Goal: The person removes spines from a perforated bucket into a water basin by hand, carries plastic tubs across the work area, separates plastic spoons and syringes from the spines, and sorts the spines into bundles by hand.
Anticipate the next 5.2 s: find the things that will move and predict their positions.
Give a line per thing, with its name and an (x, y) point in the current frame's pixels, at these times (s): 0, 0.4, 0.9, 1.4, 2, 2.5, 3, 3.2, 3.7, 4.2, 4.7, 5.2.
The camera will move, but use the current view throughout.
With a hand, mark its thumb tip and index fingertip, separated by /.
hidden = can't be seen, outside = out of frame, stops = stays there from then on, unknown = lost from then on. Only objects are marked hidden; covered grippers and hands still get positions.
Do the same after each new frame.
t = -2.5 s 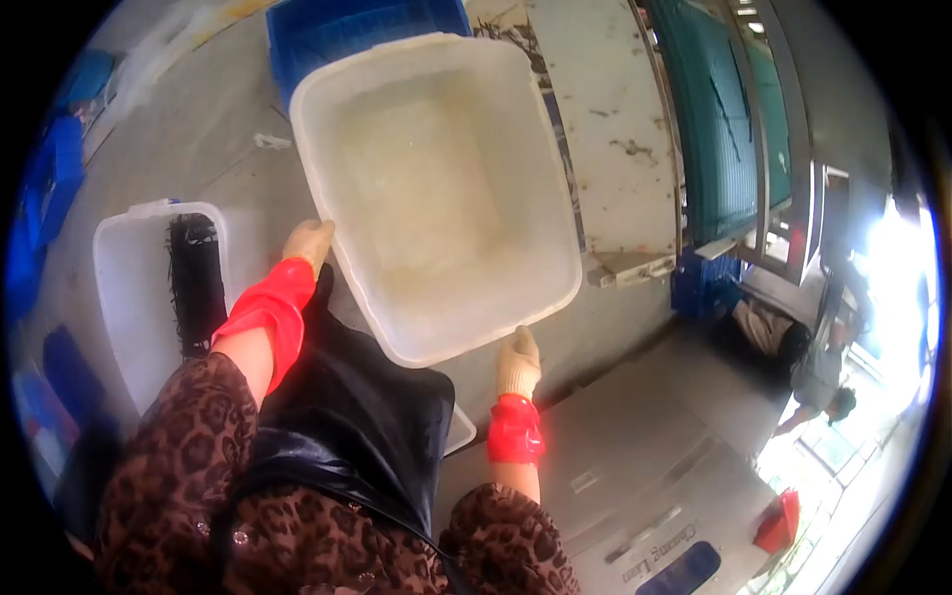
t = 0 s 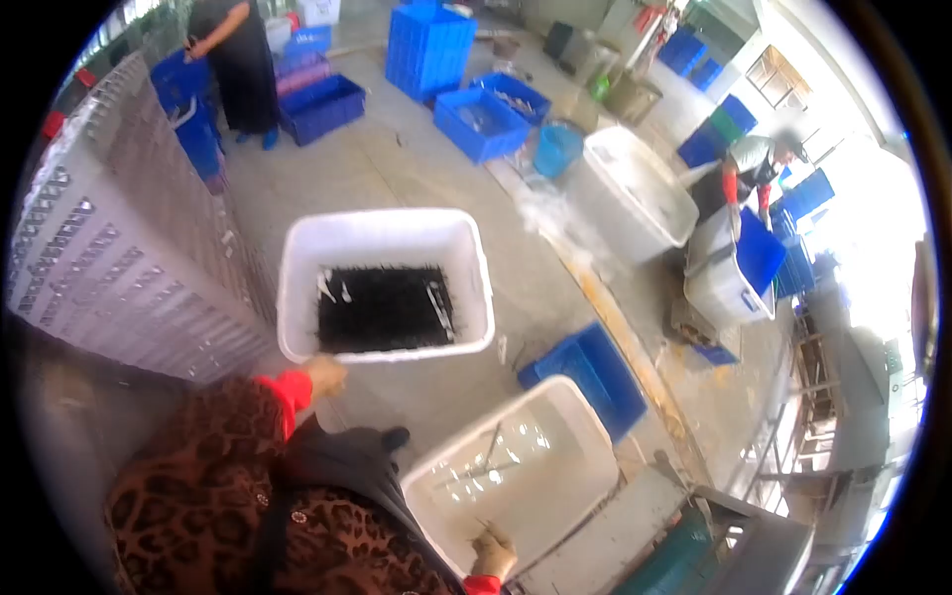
white tub of black sticks: (385, 287) (385, 287) (385, 287) (385, 287) (385, 287) (385, 287) (385, 287) (385, 287) (385, 287) (400, 189) (400, 205) (398, 199)
left hand: (339, 387)/(332, 387) (250, 417)/(252, 423) (245, 294)/(250, 315) (254, 309)/(249, 318) (337, 201)/(336, 214) (382, 128)/(378, 142) (347, 109)/(345, 120) (347, 102)/(346, 113) (354, 81)/(349, 89) (351, 87)/(339, 94) (351, 103)/(345, 109) (358, 85)/(353, 90)
right hand: (483, 540)/(488, 534) (487, 486)/(488, 478) (446, 329)/(452, 323) (466, 345)/(475, 340) (476, 322)/(486, 320) (510, 291)/(514, 288) (510, 136)/(515, 136) (510, 91)/(515, 92) (522, 95)/(526, 102) (466, 115)/(475, 125) (463, 120)/(472, 129) (471, 115)/(478, 124)

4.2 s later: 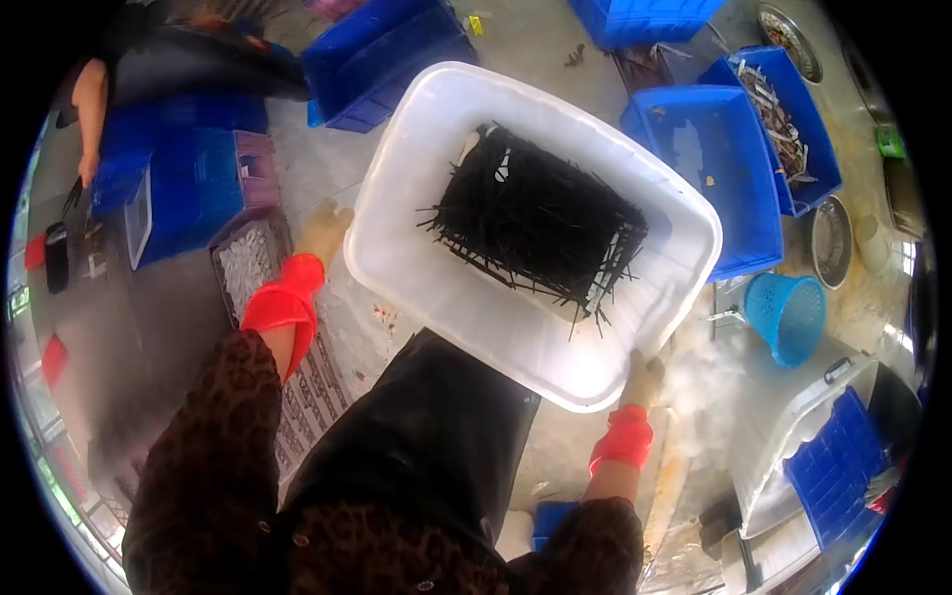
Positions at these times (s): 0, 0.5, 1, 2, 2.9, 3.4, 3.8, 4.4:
white tub of black sticks: (531, 234) (531, 242) (528, 240) (660, 208) (806, 232) (818, 223) (852, 238) (843, 232)
left hand: (348, 215)/(336, 215) (396, 164)/(391, 161) (378, 174)/(378, 169) (555, 17)/(551, 20) unknown
right hand: (635, 360)/(645, 367) (634, 336)/(645, 345) (656, 340)/(662, 348) (722, 456)/(722, 455) (865, 402)/(855, 416) (871, 407)/(859, 415) (872, 432)/(866, 433) (888, 396)/(874, 399)

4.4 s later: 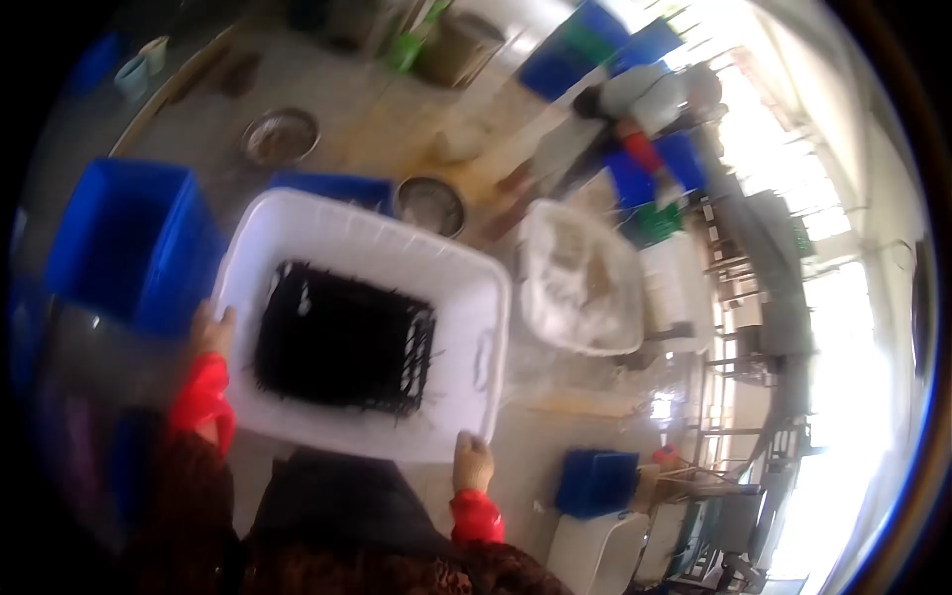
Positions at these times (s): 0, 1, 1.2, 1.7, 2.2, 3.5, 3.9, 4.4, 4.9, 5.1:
white tub of black sticks: (357, 327) (345, 339) stops
long white plastic wrappers: (415, 354) (380, 326) (357, 333) (382, 339) (356, 328) (292, 298) (310, 301) (309, 398) (328, 372) (272, 311)
left hand: (233, 309)/(205, 303) (233, 290)/(211, 285) (242, 286)/(222, 288) (225, 301)/(208, 301) (278, 337)/(293, 336) (224, 248)/(224, 281) (332, 347)/(361, 363) (321, 437)/(338, 455) (329, 401)/(350, 409) (265, 340)/(301, 338)
right hand: (467, 434)/(467, 437) (361, 345)/(368, 347) (350, 365)/(360, 362) (383, 381)/(381, 376) (353, 406)/(359, 388) (459, 406)/(464, 380) (364, 391)/(388, 344) (270, 364)/(265, 363) (333, 379)/(322, 372) (324, 431)/(318, 428)

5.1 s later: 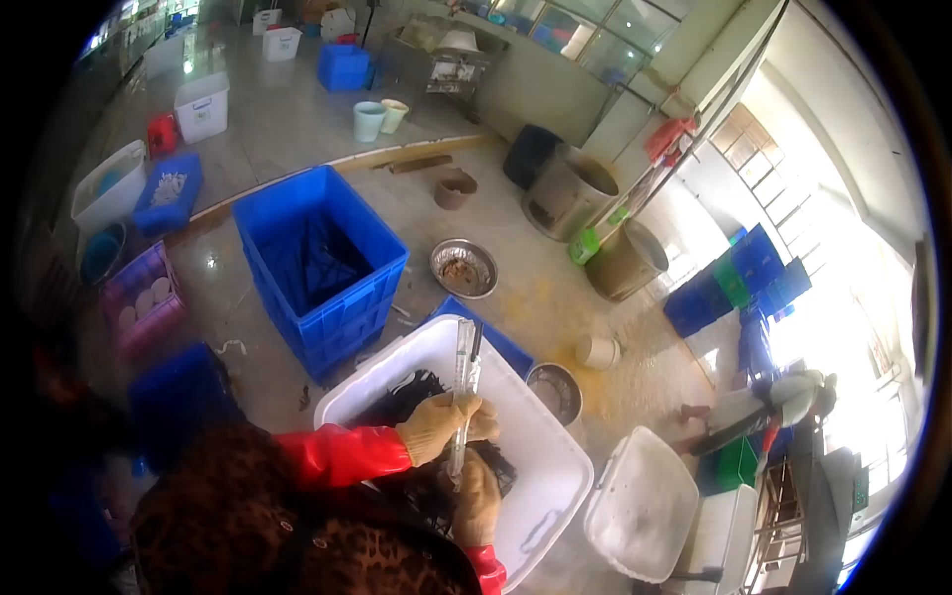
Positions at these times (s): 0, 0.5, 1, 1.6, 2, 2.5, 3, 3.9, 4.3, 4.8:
long white plastic wrappers: (463, 394) (476, 445) (481, 451) (430, 477) (431, 476) (424, 413) (455, 451) (417, 471) (449, 367) (547, 334)
pair of black sticks: hidden hidden hidden (467, 429) (491, 432) hidden hidden hidden hidden hidden
pair of black sticks: hidden hidden hidden hidden hidden hidden hidden (480, 466) (487, 512) hidden
left hand: (472, 404)/(488, 417) (478, 377)/(489, 401) (492, 404)/(516, 424) (467, 464)/(477, 482) (461, 475)/(468, 497) (430, 376)/(443, 382) (476, 454)/(476, 476) (396, 496)/(394, 508) (432, 388)/(417, 392) (546, 329)/(537, 307)
right hand: (475, 470)/(457, 473) (510, 512)/(504, 500) (563, 533)/(592, 503) (497, 450)/(495, 434) (527, 392)/(513, 394) (586, 473)/(596, 462) (531, 427)/(523, 416) (525, 454)/(510, 461) (532, 525)/(523, 522) (539, 494)/(527, 496)

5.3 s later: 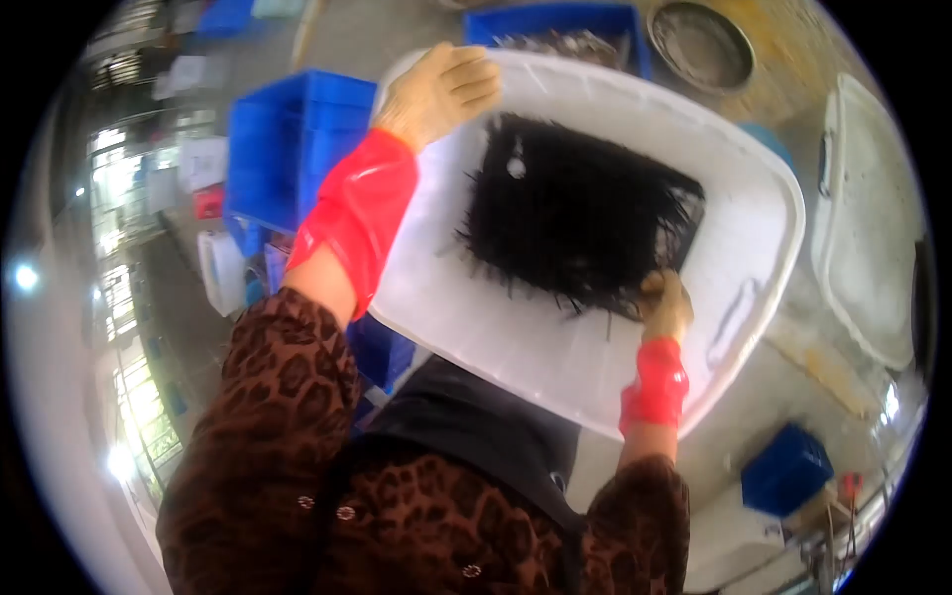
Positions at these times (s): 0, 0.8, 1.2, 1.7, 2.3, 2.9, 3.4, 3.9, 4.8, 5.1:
large bundle of black sticks: hidden (544, 203) (532, 207) (525, 201) (526, 198) (510, 224) (514, 224) (482, 203) (504, 220) (502, 198)
left hand: (440, 57)/(477, 64) (477, 177)/(470, 187) (500, 192)/(494, 190) (478, 171)/(471, 185) (489, 167)/(495, 178) (482, 212)/(486, 204) (484, 230)/(488, 210) (463, 202)/(476, 184) (492, 217)/(490, 209) (490, 187)/(485, 184)
right hand: (672, 277)/(658, 281) (644, 243)/(655, 256) (568, 236)/(570, 238) (598, 213)/(612, 223) (586, 234)/(581, 207) (543, 223)/(539, 219) (549, 223)/(553, 230) (510, 197)/(506, 193) (517, 219)/(525, 221) (530, 203)/(547, 200)

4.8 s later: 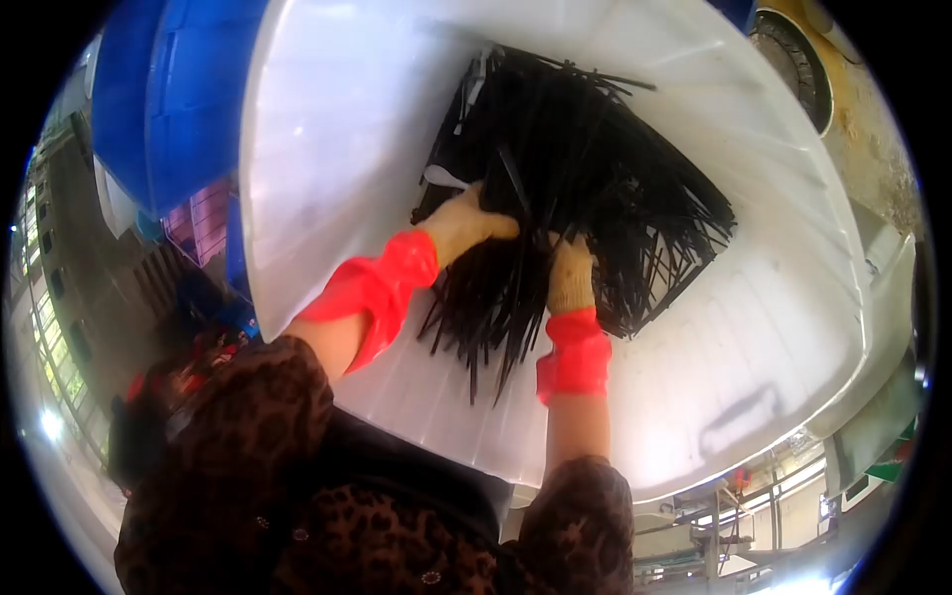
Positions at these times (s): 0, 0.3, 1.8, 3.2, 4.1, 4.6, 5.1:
large bundle of black sticks: (521, 238) (528, 203) (502, 298) (525, 285) hidden (172, 91) (123, 113)
left hand: (511, 239)/(501, 207) (525, 192)/(505, 166) (504, 315)/(514, 287) (531, 324)/(543, 277) unknown
right hand: (543, 247)/(548, 245) (572, 233)/(585, 219) (510, 315)/(529, 282) (542, 325)/(552, 295) unknown

